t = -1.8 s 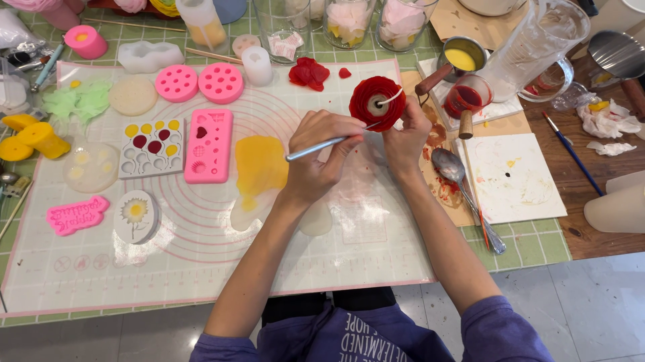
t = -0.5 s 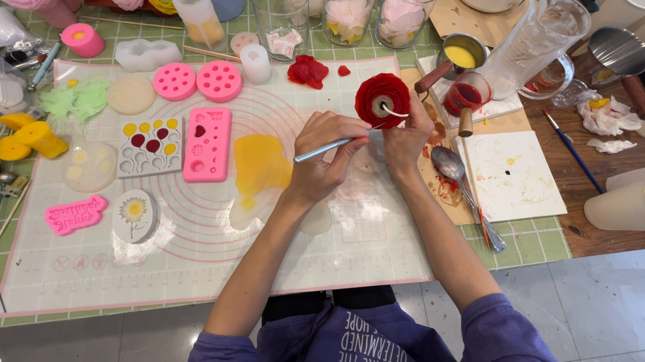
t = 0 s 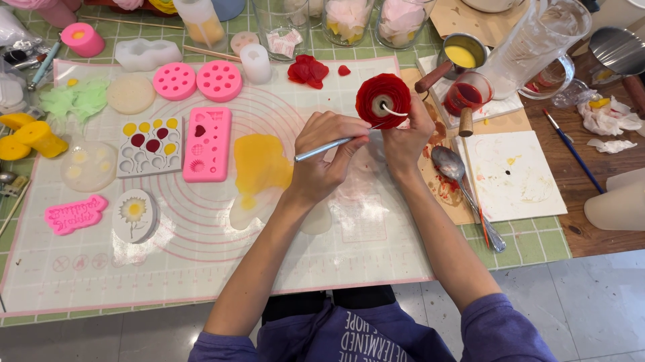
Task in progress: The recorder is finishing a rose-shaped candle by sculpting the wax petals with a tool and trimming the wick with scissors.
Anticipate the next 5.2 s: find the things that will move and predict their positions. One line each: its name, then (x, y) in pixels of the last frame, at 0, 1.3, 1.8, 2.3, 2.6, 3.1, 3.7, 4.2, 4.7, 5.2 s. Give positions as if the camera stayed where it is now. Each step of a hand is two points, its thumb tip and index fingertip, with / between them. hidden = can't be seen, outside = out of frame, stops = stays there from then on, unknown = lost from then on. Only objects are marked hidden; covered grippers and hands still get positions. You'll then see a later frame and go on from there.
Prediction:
red rose-shaped candle: (383, 101) (388, 101) (387, 102) (386, 103) (386, 103) (389, 104) (421, 93) (410, 87) (404, 92) (412, 99)
metal needle sculpting tool: (338, 143) (337, 142) (336, 144) (338, 144) (338, 145) (339, 147) (357, 141) (368, 186) stops
left hand: (368, 139)/(364, 134) (366, 139)/(362, 135) (367, 139)/(363, 135) (367, 140)/(364, 135) (368, 141)/(365, 137) (369, 142)/(365, 138) (366, 162)/(349, 165) (321, 169)/(309, 161) (60, 77)/(57, 57) (86, 60)/(79, 37)
right hand: (376, 105)/(390, 90) (379, 107)/(396, 89) (375, 108)/(394, 93) (373, 109)/(395, 89) (374, 109)/(395, 90) (381, 108)/(399, 91) (402, 105)/(410, 97) (391, 104)/(395, 98) (386, 107)/(391, 90) unknown

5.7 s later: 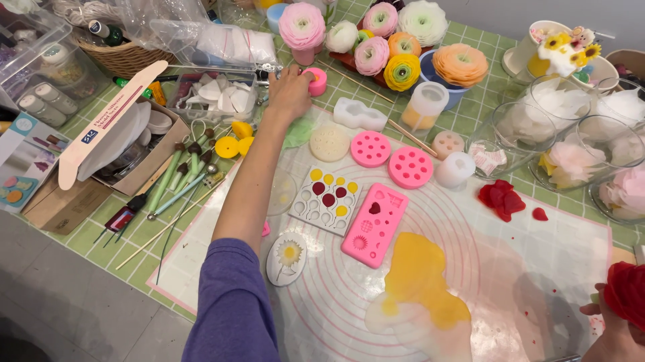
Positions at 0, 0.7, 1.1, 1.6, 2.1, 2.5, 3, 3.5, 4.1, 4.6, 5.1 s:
red rose-shaped candle: (627, 292) (586, 265) (580, 263) (578, 253) (588, 268) (580, 266) stops
left hand: (306, 97)/(312, 79) (204, 129)/(204, 124) (212, 189)/(201, 180) (275, 101)/(272, 89) (315, 64)/(318, 54) (314, 66)/(317, 56) (314, 70)/(318, 59) (316, 70)/(318, 59) stops
right hand: (603, 294)/(613, 286) (568, 275)/(574, 265) (566, 273)/(567, 263) (549, 264)/(552, 254) (556, 272)/(566, 259) (547, 272)/(558, 259) stops

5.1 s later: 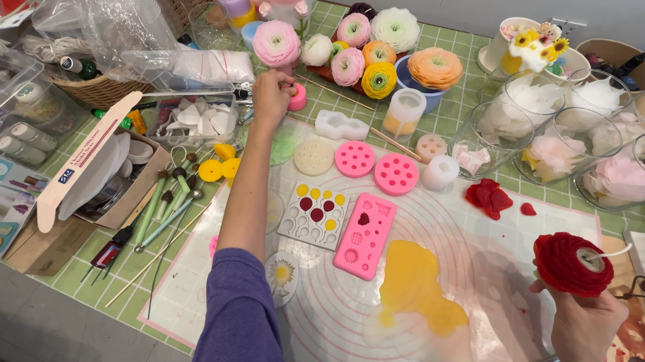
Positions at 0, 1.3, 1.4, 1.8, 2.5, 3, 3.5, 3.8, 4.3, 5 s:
red rose-shaped candle: (572, 263) (572, 263) (571, 263) (571, 262) (576, 262) (586, 261) (625, 255) (637, 274) outside (632, 272)
metal needle sculpting tool: outside outside outside outside outside outside outside (554, 344) (519, 283) (574, 289)
left hand: (295, 91)/(292, 81) (288, 76)/(287, 74) (287, 76)/(286, 75) (292, 81)/(289, 78) (293, 81)/(289, 77) (275, 64)/(274, 66) (469, 271)/(470, 262) (525, 343)/(518, 325) (499, 278)/(497, 271) (572, 273)/(565, 264)
right hand: (541, 273)/(551, 257) (543, 271)/(551, 255) (542, 271)/(550, 255) (543, 271)/(548, 257) (544, 271)/(552, 256) (556, 269)/(562, 253) (596, 274)/(595, 262) (615, 293)/(610, 278) outside (600, 272)/(632, 266)

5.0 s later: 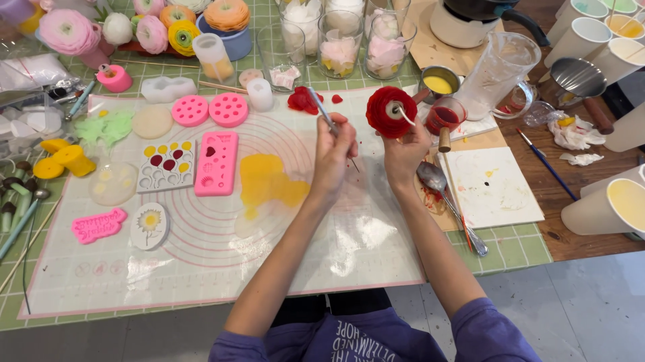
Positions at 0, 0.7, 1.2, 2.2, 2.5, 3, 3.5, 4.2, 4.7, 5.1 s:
metal needle sculpting tool: (332, 125) (339, 130) (341, 132) (340, 132) (341, 133) (332, 116) (338, 118) (329, 182) (326, 147) (323, 144)
left hand: (347, 123)/(345, 121) (375, 143)/(352, 122) (380, 146)/(355, 123) (373, 140)/(354, 124) (376, 143)/(355, 126) (344, 121)/(349, 115) (353, 114)/(361, 105) (354, 173)/(353, 169) (333, 141)/(341, 142) (328, 138)/(338, 139)
right hand: (376, 121)/(390, 108) (381, 124)/(394, 107) (382, 128)/(393, 110) (378, 128)/(394, 112) (386, 126)/(399, 111) (388, 120)/(398, 103) (387, 121)/(399, 103) (385, 120)/(403, 103) (380, 127)/(399, 107) (382, 126)/(399, 108)

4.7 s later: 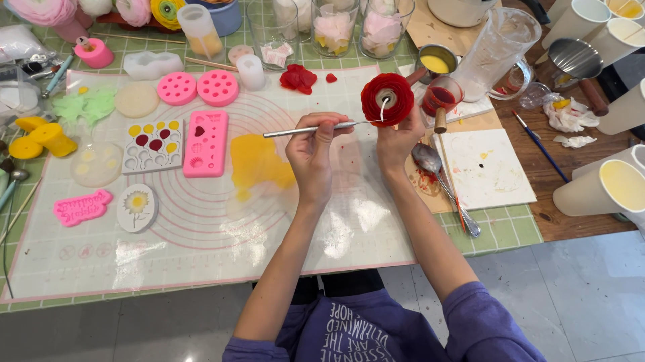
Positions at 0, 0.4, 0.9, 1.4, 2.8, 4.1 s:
metal needle sculpting tool: (321, 128) (317, 125) (316, 128) (316, 128) (317, 130) (308, 127)
left hand: (327, 122)/(336, 123) (322, 119)/(332, 121) (319, 120)/(330, 122) (320, 122)/(331, 123) (320, 125)/(331, 126) (313, 120)/(322, 122)

